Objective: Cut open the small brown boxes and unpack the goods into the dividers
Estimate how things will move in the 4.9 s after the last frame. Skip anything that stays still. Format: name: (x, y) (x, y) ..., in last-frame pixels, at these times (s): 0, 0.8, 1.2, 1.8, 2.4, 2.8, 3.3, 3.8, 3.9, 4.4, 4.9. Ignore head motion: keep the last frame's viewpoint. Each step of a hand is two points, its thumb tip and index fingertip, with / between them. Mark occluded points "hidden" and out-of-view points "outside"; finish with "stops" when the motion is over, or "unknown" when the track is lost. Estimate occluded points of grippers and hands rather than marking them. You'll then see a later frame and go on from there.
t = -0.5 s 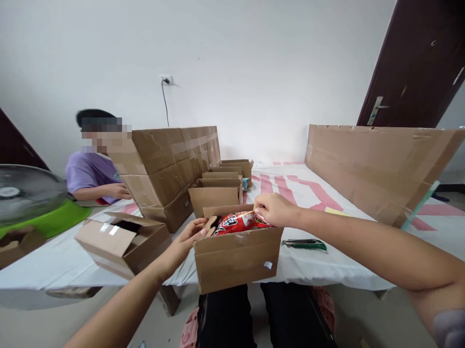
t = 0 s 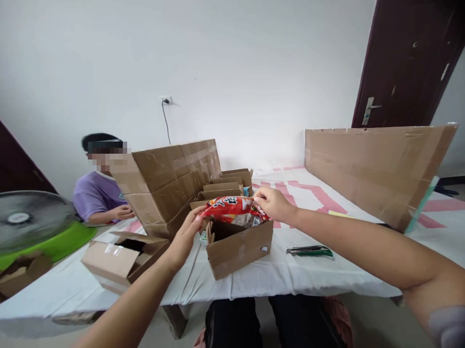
small brown cardboard box: (238, 244) (238, 244) (237, 236) (208, 243) (215, 231) (222, 217) (228, 200) (233, 194) (238, 190) stops
red instant noodle packet: (232, 210) (244, 181) (286, 224) (241, 264) (242, 266) (246, 262) (252, 261) (247, 258) (245, 257) (238, 238) (230, 214)
left hand: (199, 215)/(207, 207) (239, 179)/(231, 174) (251, 258)/(266, 236) (207, 281)/(211, 274) (213, 260)/(214, 260) (221, 237)/(219, 237) (228, 220)/(225, 219) (233, 221)/(230, 219) (238, 223)/(236, 223) (227, 240)/(235, 232) (225, 226)/(231, 205)
right hand: (256, 198)/(256, 203) (253, 177)/(255, 176) (298, 220)/(292, 216) (251, 264)/(252, 246) (250, 275)/(253, 254) (250, 279)/(251, 259) (247, 281)/(252, 264) (252, 274)/(251, 259) (252, 271)/(253, 256) (257, 264)/(263, 245) (256, 277)/(252, 256)

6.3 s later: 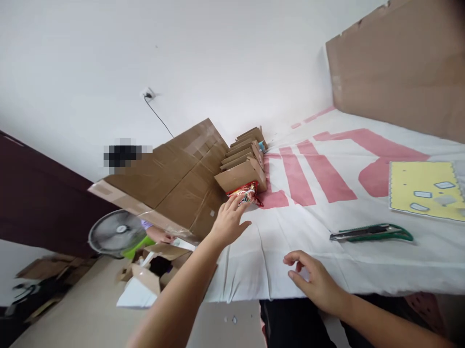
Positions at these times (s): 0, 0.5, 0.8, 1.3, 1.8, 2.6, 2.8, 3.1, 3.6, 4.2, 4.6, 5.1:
small brown cardboard box: (158, 272) (179, 277) (187, 273) (240, 236) (252, 234) (263, 240) (265, 241) (270, 241) (272, 242) (278, 250) (282, 253) (284, 264)
green utility knife: (372, 233) (372, 233) (372, 233) (372, 233) (372, 233) (372, 233) (372, 233) (372, 233) (372, 233) (372, 233) (359, 232) (266, 233)
left hand: (248, 220)/(250, 202) (155, 252)/(155, 253) (168, 246)/(164, 250) (217, 236)/(212, 233) (232, 232)/(222, 225) unknown
right hand: (292, 271)/(285, 262) (291, 276)/(288, 277) (290, 277)/(288, 281) (301, 260)/(297, 240) (314, 278)/(299, 274) outside outside outside outside (410, 292)/(404, 290) (367, 237)/(362, 224) (280, 227)/(266, 223)

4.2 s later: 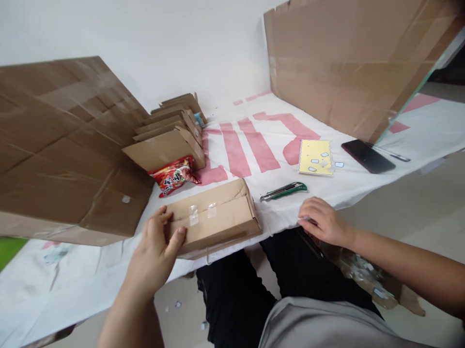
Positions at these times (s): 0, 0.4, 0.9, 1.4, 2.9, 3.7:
small brown cardboard box: (212, 218) (216, 219) (217, 228) (218, 229) (219, 226) (216, 222)
green utility knife: (284, 191) (279, 193) (191, 200) (178, 207) hidden (283, 192)
right hand: (301, 220)/(299, 221) (284, 195)/(282, 187) (209, 191)/(193, 191) (185, 201)/(187, 201) (207, 199)/(205, 195) (269, 213)/(267, 214)

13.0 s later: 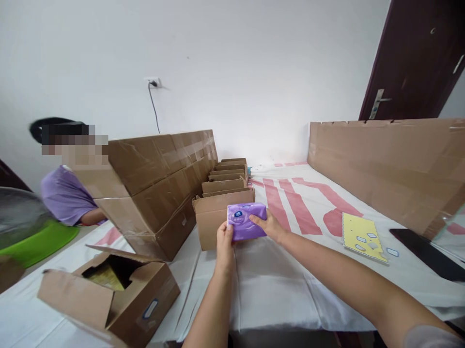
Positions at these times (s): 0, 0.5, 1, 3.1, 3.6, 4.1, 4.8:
purple tissue pack: (247, 220) (230, 248) (224, 253) (225, 226) stops
small brown cardboard box: (120, 296) (120, 296) (120, 296) hidden hidden (144, 291) (284, 276)
right hand: (249, 217)/(252, 211) (231, 256)/(241, 235) (233, 269)/(239, 240) unknown

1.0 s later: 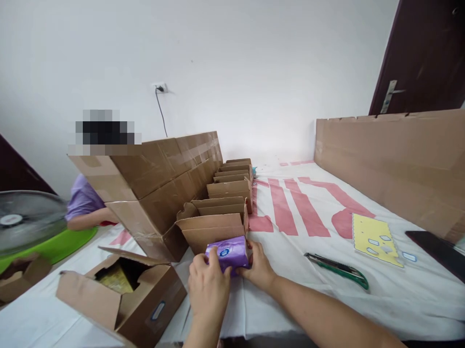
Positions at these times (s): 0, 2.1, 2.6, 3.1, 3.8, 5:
green utility knife: (338, 270) (338, 270) (338, 270) (338, 270) hidden (332, 242)
purple tissue pack: (229, 255) (229, 227) stops
small brown cardboard box: (129, 295) hidden hidden (146, 298) (286, 293) (273, 298)
left hand: (225, 266)/(215, 250) (199, 287)/(200, 281) unknown

